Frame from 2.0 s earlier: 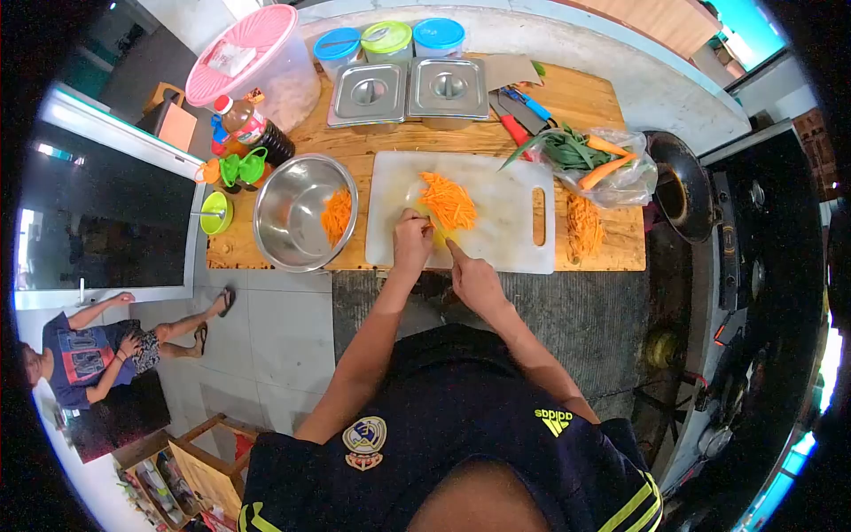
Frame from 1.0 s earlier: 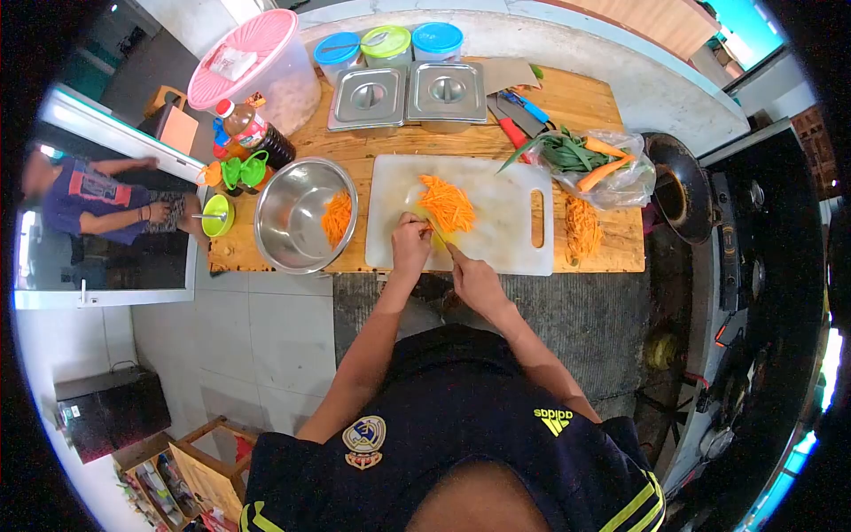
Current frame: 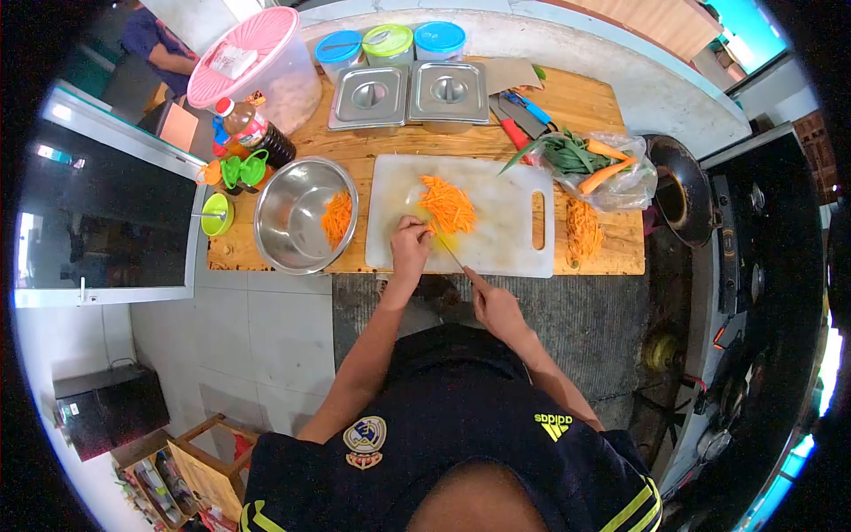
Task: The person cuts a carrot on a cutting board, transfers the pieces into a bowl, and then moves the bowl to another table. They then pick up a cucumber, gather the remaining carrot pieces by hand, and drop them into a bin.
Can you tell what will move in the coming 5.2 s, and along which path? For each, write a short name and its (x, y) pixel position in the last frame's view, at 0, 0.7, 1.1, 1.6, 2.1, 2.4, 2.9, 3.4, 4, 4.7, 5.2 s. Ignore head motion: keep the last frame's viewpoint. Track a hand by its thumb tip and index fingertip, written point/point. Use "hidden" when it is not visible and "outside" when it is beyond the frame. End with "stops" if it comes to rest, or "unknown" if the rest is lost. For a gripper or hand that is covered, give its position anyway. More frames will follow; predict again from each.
black-handled kitchen knife: (459, 262) (456, 258) (450, 248) (461, 264) (447, 245) (459, 261) (446, 246) (453, 252) (460, 258) (461, 264) (450, 250)
right hand: (478, 292)/(470, 269) (472, 283)/(465, 259) (464, 270)/(457, 246) (479, 292)/(471, 268) (463, 271)/(456, 248) (476, 289)/(469, 266) (463, 271)/(455, 250) (471, 276)/(462, 254) (479, 281)/(469, 260) (478, 288)/(470, 266) (467, 272)/(457, 251)

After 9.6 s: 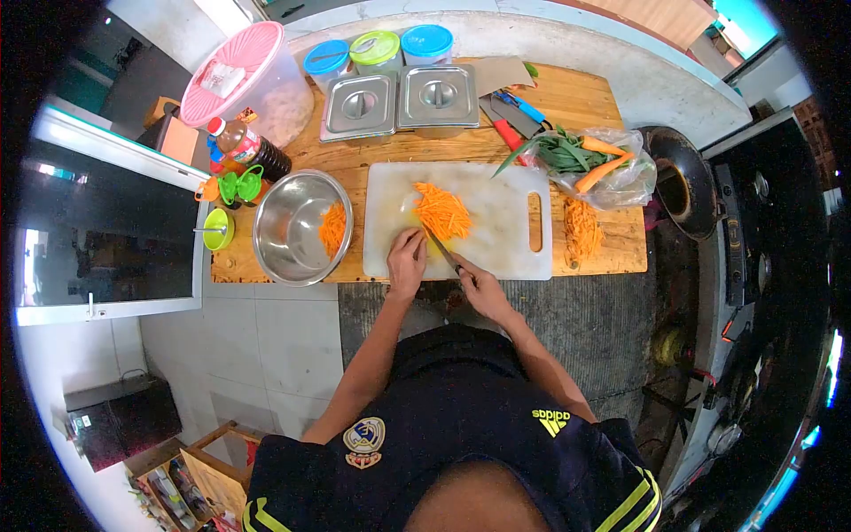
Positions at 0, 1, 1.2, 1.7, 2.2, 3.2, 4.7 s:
black-handled kitchen knife: (445, 253) (445, 253) (441, 247) (449, 266) (508, 227) (496, 210) (496, 210)
pile of carrot strips: (443, 211) (443, 211) (443, 211) (443, 211) (443, 211) (441, 210) (322, 232)
left hand: (424, 242)/(421, 232) (424, 241)/(423, 232) (423, 241)/(424, 232) (423, 242)/(423, 234) (416, 234)/(414, 193) (431, 226)/(436, 192) (297, 217)/(299, 211)
right hand: (463, 270)/(456, 254) (460, 271)/(453, 255) (457, 268)/(450, 253) (464, 292)/(459, 270) (514, 246)/(521, 236) (434, 228)/(447, 198) (319, 210)/(317, 205)

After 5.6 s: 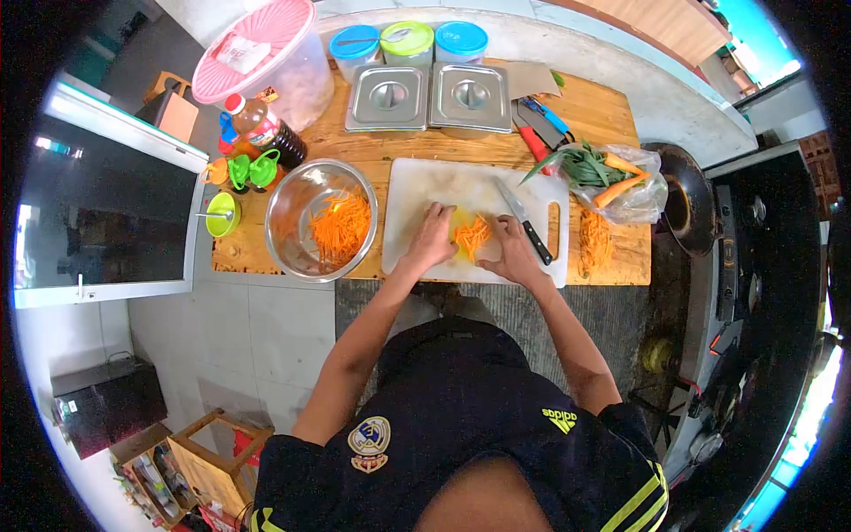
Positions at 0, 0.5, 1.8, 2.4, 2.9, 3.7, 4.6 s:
left hand: (450, 239)/(452, 207) (463, 244)/(469, 218) (314, 220)/(315, 212) (313, 220)/(317, 208) (317, 220)/(312, 206) (432, 238)/(433, 232) (391, 273)/(393, 266)
right hand: (483, 260)/(491, 217) (472, 244)/(473, 223) (403, 207)/(400, 192) (466, 237)/(463, 222) (440, 243)/(439, 231) (476, 243)/(472, 233) (456, 245)/(448, 236)

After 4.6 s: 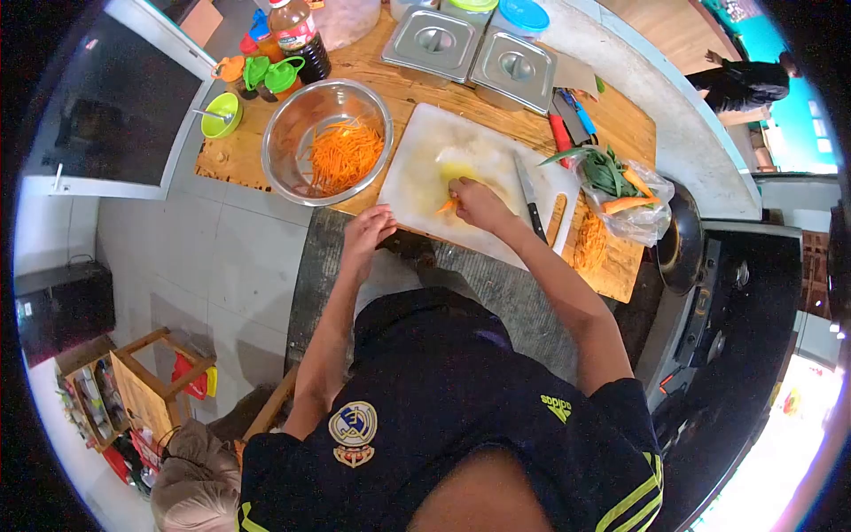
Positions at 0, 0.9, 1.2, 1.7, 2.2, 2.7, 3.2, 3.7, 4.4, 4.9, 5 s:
stainless steel mixing bowl: (327, 142) (326, 139) (340, 159) (346, 192) (343, 210) (349, 204) (353, 201) (349, 209) (354, 204) (370, 185) (373, 180)
pile of carrot strips: (346, 154) (344, 154) (351, 178) (364, 210) (361, 225) (366, 219) (371, 214) (368, 223) (369, 220) (386, 202) (387, 197)
left hand: (386, 214)/(389, 208) (330, 181)/(337, 171) (340, 213)/(348, 203) (345, 253)/(351, 244) (343, 268)/(348, 263) (349, 261)/(356, 254) (357, 261)/(360, 249) (352, 267)/(358, 258) (355, 263)/(362, 252) (366, 246)/(373, 235) (366, 240)/(373, 229)
right hand: (460, 205)/(454, 194) (454, 206)/(447, 196) (440, 167)/(443, 156) (446, 190)/(443, 186) (451, 212)/(450, 207) (455, 179)/(456, 173) (440, 164)/(434, 152) (442, 172)/(438, 168) (455, 165)/(453, 162) (428, 176)/(426, 166) (456, 160)/(456, 148)

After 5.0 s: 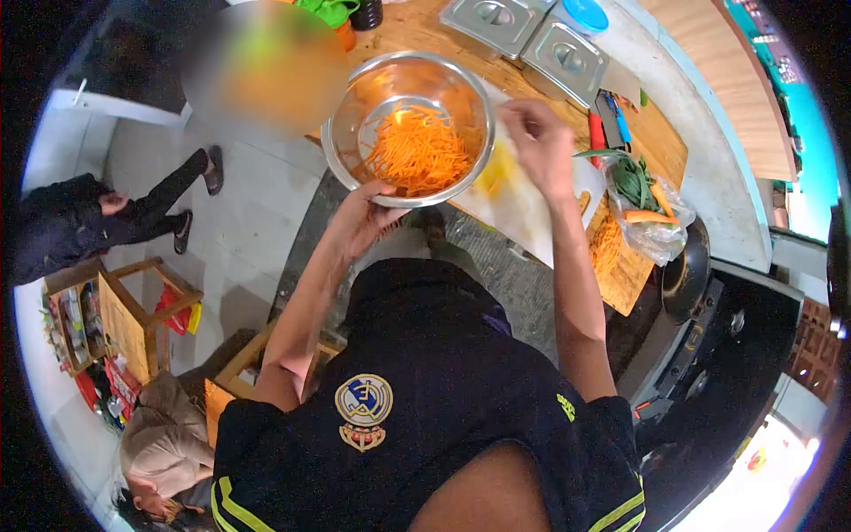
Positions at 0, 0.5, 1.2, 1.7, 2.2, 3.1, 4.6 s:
stainless steel mixing bowl: (408, 129) (375, 152) (423, 239) (450, 270) (437, 284) (377, 431) (376, 490)
pile of carrot strips: (418, 150) (382, 173) (443, 250) (470, 278) (457, 293) (394, 428) (386, 486)
left hand: (389, 186)/(397, 179) (371, 203)/(380, 197) (455, 280)/(447, 263) (486, 308)/(469, 288) (470, 318)/(459, 299) (420, 440)/(406, 424) (406, 492)/(397, 480)
right hand: (500, 124)/(502, 113) (495, 188)/(498, 181) (505, 185)/(499, 180) (503, 181)/(494, 174) (505, 176)/(506, 174) (382, 413)/(378, 408) (358, 473)/(354, 464)

